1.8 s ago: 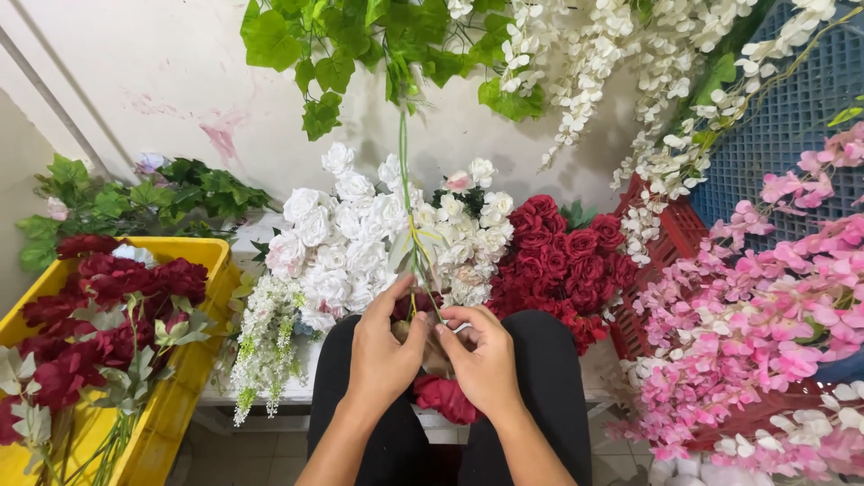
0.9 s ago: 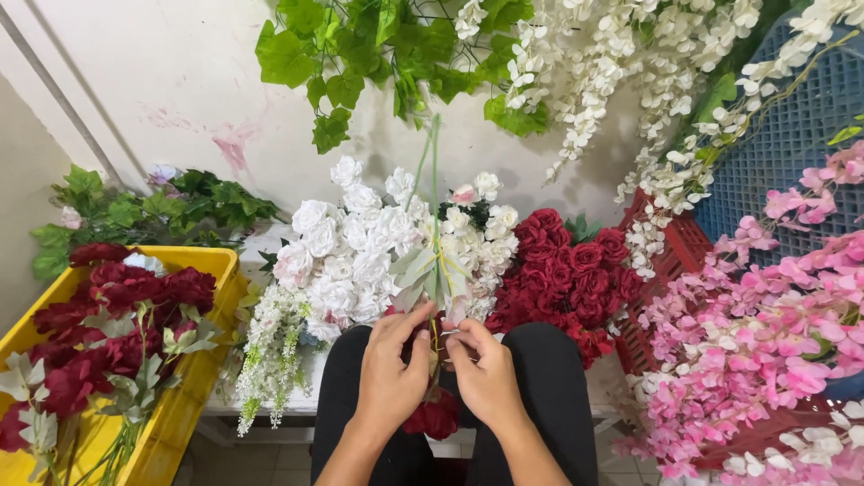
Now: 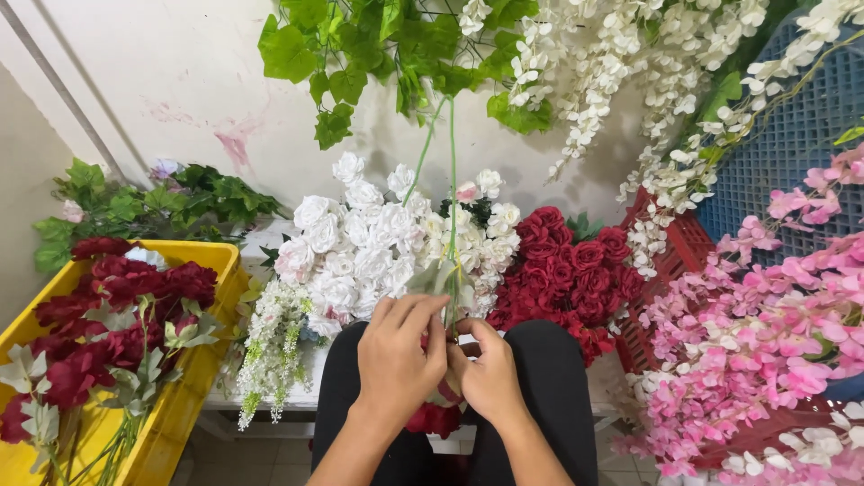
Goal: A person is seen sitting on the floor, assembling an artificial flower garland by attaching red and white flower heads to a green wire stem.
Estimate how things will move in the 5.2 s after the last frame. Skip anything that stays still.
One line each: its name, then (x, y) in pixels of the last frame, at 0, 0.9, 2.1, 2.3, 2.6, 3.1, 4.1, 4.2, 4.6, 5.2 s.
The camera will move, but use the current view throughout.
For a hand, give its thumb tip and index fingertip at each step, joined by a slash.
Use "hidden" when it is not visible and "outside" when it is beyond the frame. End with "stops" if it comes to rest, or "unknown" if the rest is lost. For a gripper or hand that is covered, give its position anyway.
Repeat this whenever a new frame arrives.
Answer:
red artificial peony spray with bent green stem: (450, 290) (428, 305) (439, 303) (434, 305) (427, 300) (425, 290) (421, 289) (422, 291) (414, 297) (440, 296)
left hand: (433, 322)/(445, 301) (426, 312)/(420, 300) (433, 333)/(428, 332) (428, 330)/(424, 319) (420, 320)/(411, 296) (418, 315)/(410, 289) (406, 318)/(379, 266) (401, 307)/(383, 265) (412, 317)/(399, 290) (411, 314)/(430, 283)
right hand: (449, 349)/(449, 333) (448, 346)/(438, 356) (455, 337)/(450, 339) (449, 339)/(453, 325) (444, 354)/(437, 327) (432, 369)/(436, 349) (441, 347)/(435, 346) (442, 346)/(436, 346) (439, 358)/(427, 340) (431, 345)/(428, 328)

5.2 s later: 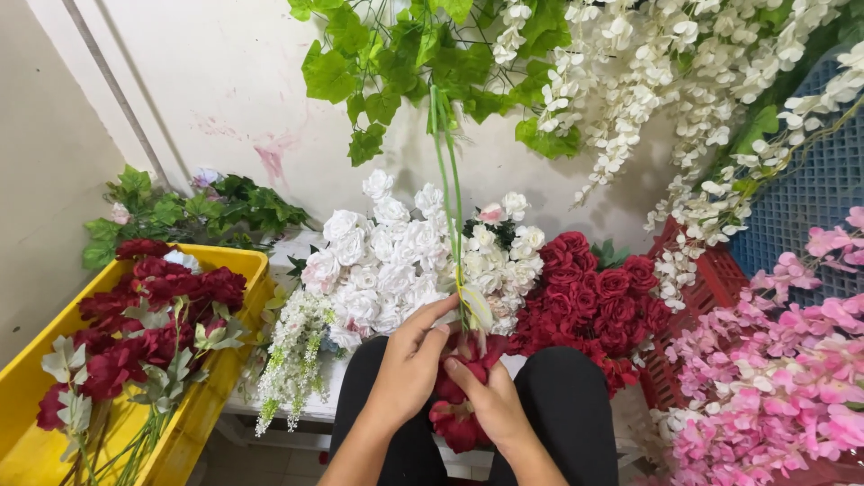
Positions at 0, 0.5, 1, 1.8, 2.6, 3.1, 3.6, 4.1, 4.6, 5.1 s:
red artificial peony spray with bent green stem: (467, 317) (460, 318) (417, 308) (433, 322) (445, 324) (427, 312) (433, 308) (429, 315) (479, 349) (475, 349)
left hand: (438, 333)/(459, 303) (449, 322)/(435, 303) (414, 308)/(402, 292) (433, 330)/(419, 311) (454, 343)/(435, 317) (430, 326)/(415, 311) (435, 328)/(426, 311) (430, 337)/(427, 317) (466, 389)/(481, 369) (440, 341)/(437, 355)
right hand: (455, 366)/(452, 349) (511, 332)/(453, 363) (453, 377)/(454, 356) (450, 371)/(461, 374) (458, 366)/(465, 365) (446, 376)/(455, 357) (448, 372)/(453, 360) (457, 381)/(453, 365) (485, 355)/(491, 324) (485, 362)/(489, 335)

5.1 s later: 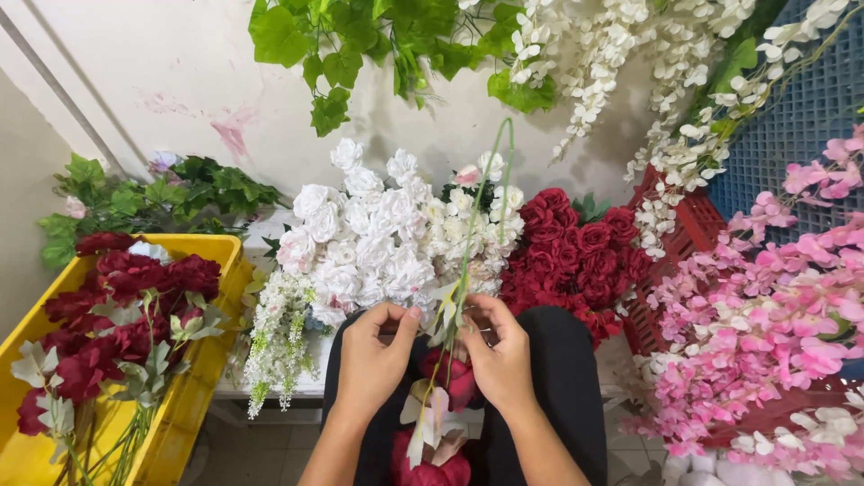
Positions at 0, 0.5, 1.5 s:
red artificial peony spray with bent green stem: (452, 317) (435, 328) (438, 330)
left hand: (414, 314)/(412, 328) (438, 316)/(440, 297) (431, 330)/(436, 312)
right hand: (463, 330)/(465, 302) (447, 338)/(444, 322) (451, 338)/(448, 321)

